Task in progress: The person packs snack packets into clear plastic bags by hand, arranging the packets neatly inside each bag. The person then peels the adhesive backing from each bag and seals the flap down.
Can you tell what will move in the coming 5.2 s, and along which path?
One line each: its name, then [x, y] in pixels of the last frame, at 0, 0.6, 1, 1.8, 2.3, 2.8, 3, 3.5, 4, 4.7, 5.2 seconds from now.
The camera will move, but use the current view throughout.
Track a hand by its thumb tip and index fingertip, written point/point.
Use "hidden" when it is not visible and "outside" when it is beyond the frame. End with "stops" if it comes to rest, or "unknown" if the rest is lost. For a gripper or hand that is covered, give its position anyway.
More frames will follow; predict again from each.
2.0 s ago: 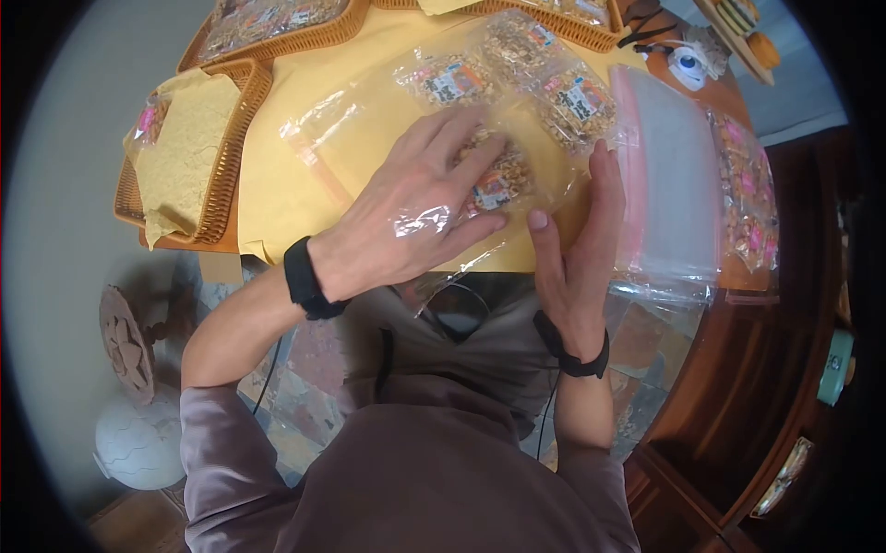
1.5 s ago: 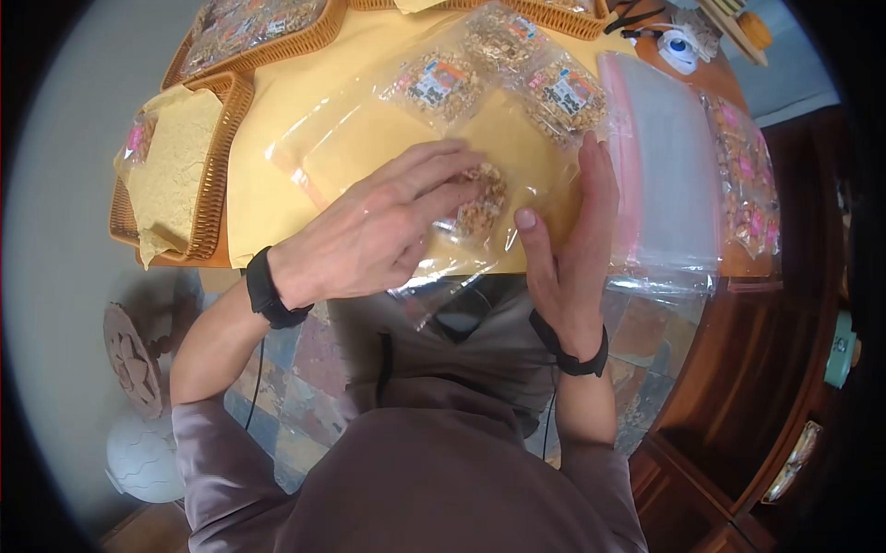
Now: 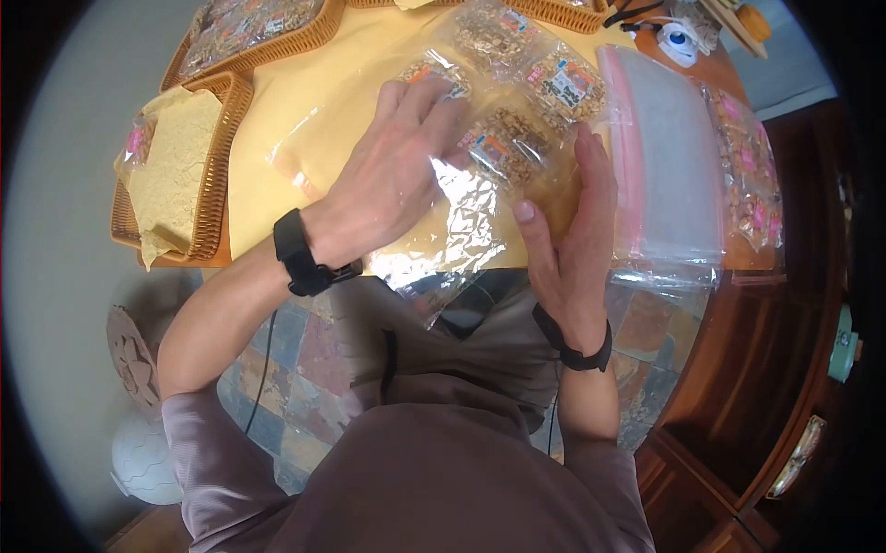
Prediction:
clear plastic bag with pink adhesive strip: [443, 149] [447, 145] [445, 153] [445, 149] [444, 146] [442, 150] [439, 148] [448, 139] [448, 134] [453, 132] [449, 142]
wrapped nut snack packet: hidden hidden hidden hidden hidden [228, 202] [312, 226] [440, 132] [499, 124] [518, 135] [518, 135]
left hand: [450, 156]/[462, 104] [405, 244]/[443, 182] [255, 199]/[266, 172] outside outside [192, 182]/[207, 177] [266, 201]/[282, 209] [399, 139]/[416, 134] [441, 135]/[441, 115] [446, 152]/[424, 153] [389, 367]/[388, 363]
right hand: [517, 200]/[582, 140] [519, 203]/[581, 141] [533, 200]/[582, 136] [529, 193]/[582, 137] [521, 197]/[576, 140] [526, 199]/[578, 145] [527, 200]/[577, 147] [528, 199]/[581, 151] [526, 202]/[582, 151] [523, 203]/[580, 149] [565, 244]/[628, 177]

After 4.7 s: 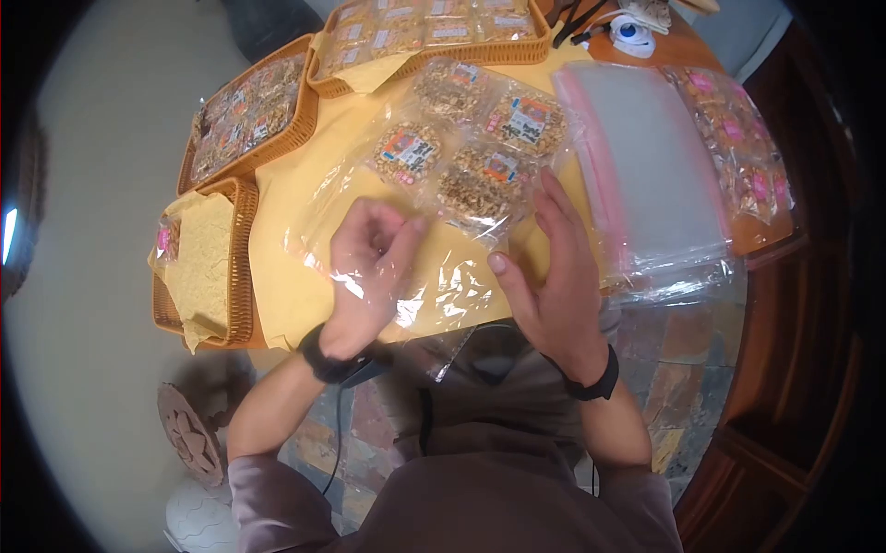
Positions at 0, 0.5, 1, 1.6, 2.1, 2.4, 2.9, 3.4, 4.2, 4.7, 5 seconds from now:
left hand: [420, 226]/[402, 232] [414, 421]/[411, 417] [398, 348]/[387, 334] [393, 346]/[385, 339] [393, 343]/[386, 335] [396, 339]/[389, 331] [386, 344]/[380, 338] [387, 344]/[386, 340] [391, 364]/[393, 353] [176, 219]/[176, 215] [189, 136]/[180, 146]
right hand: [496, 258]/[538, 191] [527, 293]/[576, 211] outside unknown

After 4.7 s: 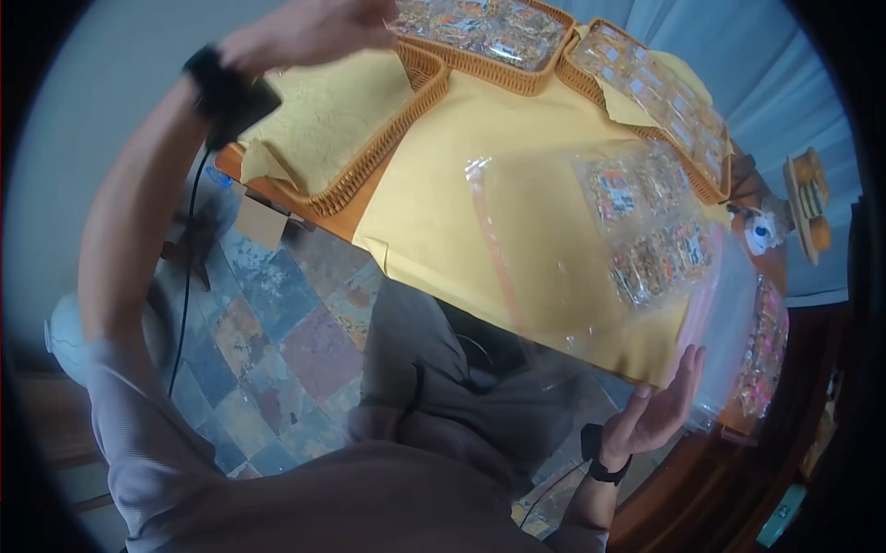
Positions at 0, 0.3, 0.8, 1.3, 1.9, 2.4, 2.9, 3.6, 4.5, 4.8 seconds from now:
clear plastic bag with pink adhesive strip: [584, 252] [584, 252] [584, 252] [584, 252] [593, 242] [593, 232] stops
wrapped nut snack packet: hidden hidden hidden [437, 38] [589, 256] [626, 207] [631, 201] [681, 226] [666, 215] [673, 219]
left hand: [398, 36]/[384, 31] outside outside [382, 18]/[382, 30] [546, 231]/[552, 227] [576, 205]/[584, 181] [572, 178]/[570, 181] [625, 201]/[618, 209] [621, 196]/[585, 183] [606, 212]/[576, 199]
right hand: [649, 387]/[694, 366] [638, 382]/[688, 368] [639, 372]/[693, 366] [618, 384]/[650, 361] [601, 326]/[616, 320] [598, 321]/[618, 315] [590, 314]/[660, 278] [599, 313]/[655, 277] [618, 305]/[672, 279] [620, 304]/[676, 281]

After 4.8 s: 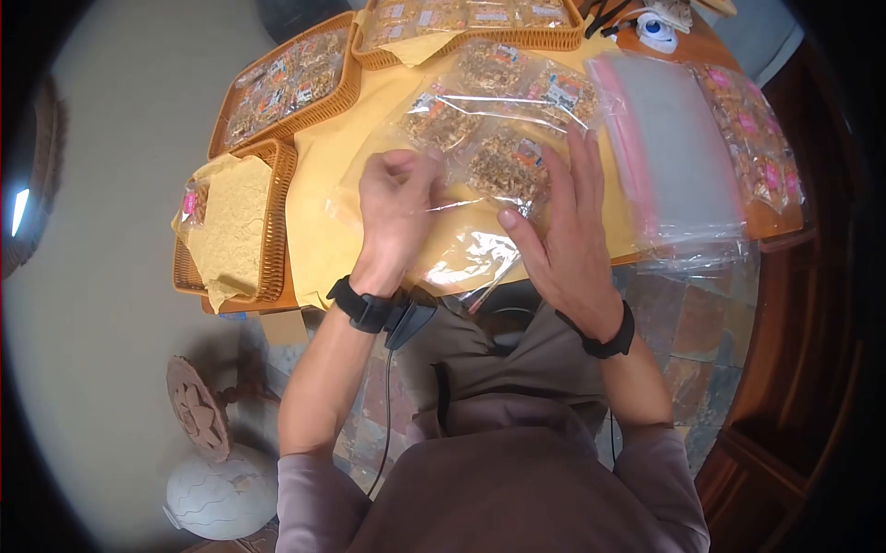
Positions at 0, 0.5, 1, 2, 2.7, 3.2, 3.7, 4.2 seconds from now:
clear plastic bag with pink adhesive strip: [464, 163] [471, 164] [474, 162] [496, 255] stops
left hand: [438, 149]/[423, 156] [500, 185]/[457, 161] [512, 232]/[518, 192] [412, 323]/[412, 315] [409, 314]/[409, 311] stops
right hand: [506, 213]/[551, 147] [516, 205]/[574, 138] [516, 210]/[571, 141] [593, 293]/[601, 287] [598, 295]/[596, 292] [592, 278]/[592, 277] [607, 275]/[606, 269] [603, 543]/[472, 465]

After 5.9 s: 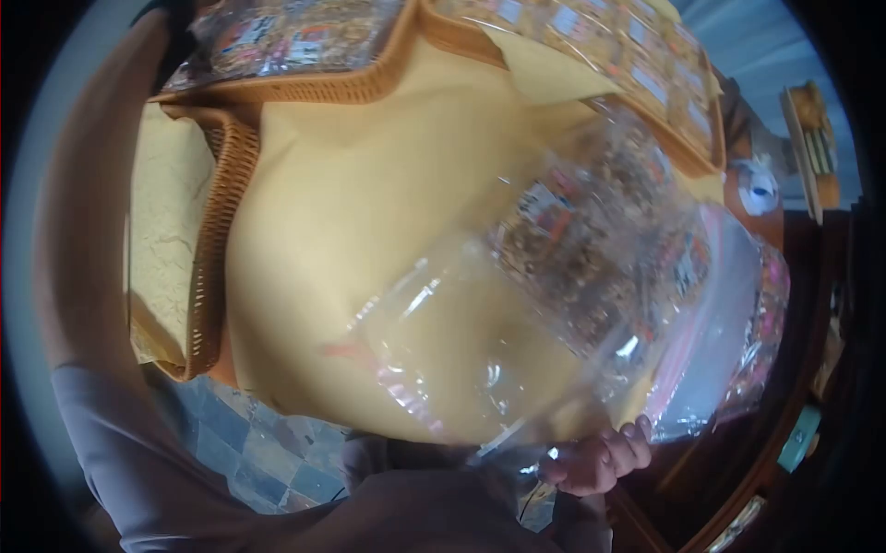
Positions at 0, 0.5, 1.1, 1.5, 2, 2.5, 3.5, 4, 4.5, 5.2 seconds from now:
clear plastic bag with pink adhesive strip: [533, 290] [536, 320] [552, 396] [547, 367] [548, 366] [529, 333] [547, 333] [541, 331] [523, 330] [520, 315]
wrapped nut snack packet: hidden [82, 130] [456, 399] [481, 395] [479, 330] [469, 313] [554, 304] [572, 269] [551, 264] [573, 241]
right hand: [546, 477]/[600, 451] [550, 450]/[594, 425] [534, 487]/[585, 482] [526, 469]/[575, 466] [547, 456]/[593, 458] [590, 417]/[628, 407] [589, 419]/[617, 422] [584, 418]/[604, 424] [584, 418]/[601, 424] [570, 423]/[582, 424]

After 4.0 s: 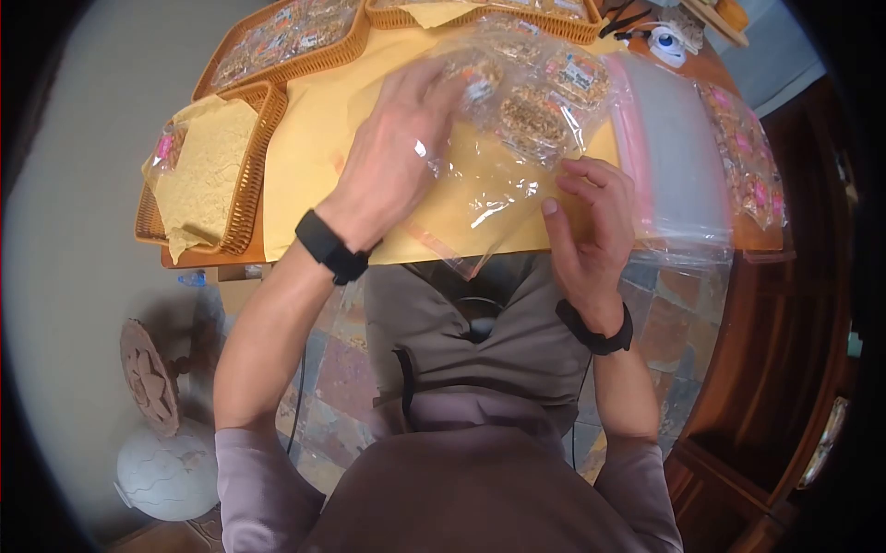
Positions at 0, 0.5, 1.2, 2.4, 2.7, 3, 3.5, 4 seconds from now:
clear plastic bag with pink adhesive strip: [478, 138] [459, 140] [450, 132] [461, 118] [470, 120] [472, 128] [475, 132] [472, 120]
wrapped nut snack packet: [468, 80] [449, 77] [459, 69] stops
wrapped nut snack packet: hidden hidden hidden [374, 214] [445, 159] [372, 209] [484, 125] [537, 95]
left hand: [442, 127]/[462, 75] [446, 150]/[458, 89] [254, 80]/[245, 71] [335, 191]/[351, 183] [408, 166]/[415, 140] [340, 204]/[342, 170] [450, 132]/[453, 117] [533, 123]/[534, 160]
right hand: [551, 201]/[562, 184] [551, 201]/[559, 185] [544, 216]/[545, 195] [453, 233]/[474, 160] [481, 225]/[497, 161] [490, 216]/[507, 177] [510, 207]/[520, 199] [482, 218]/[492, 209]

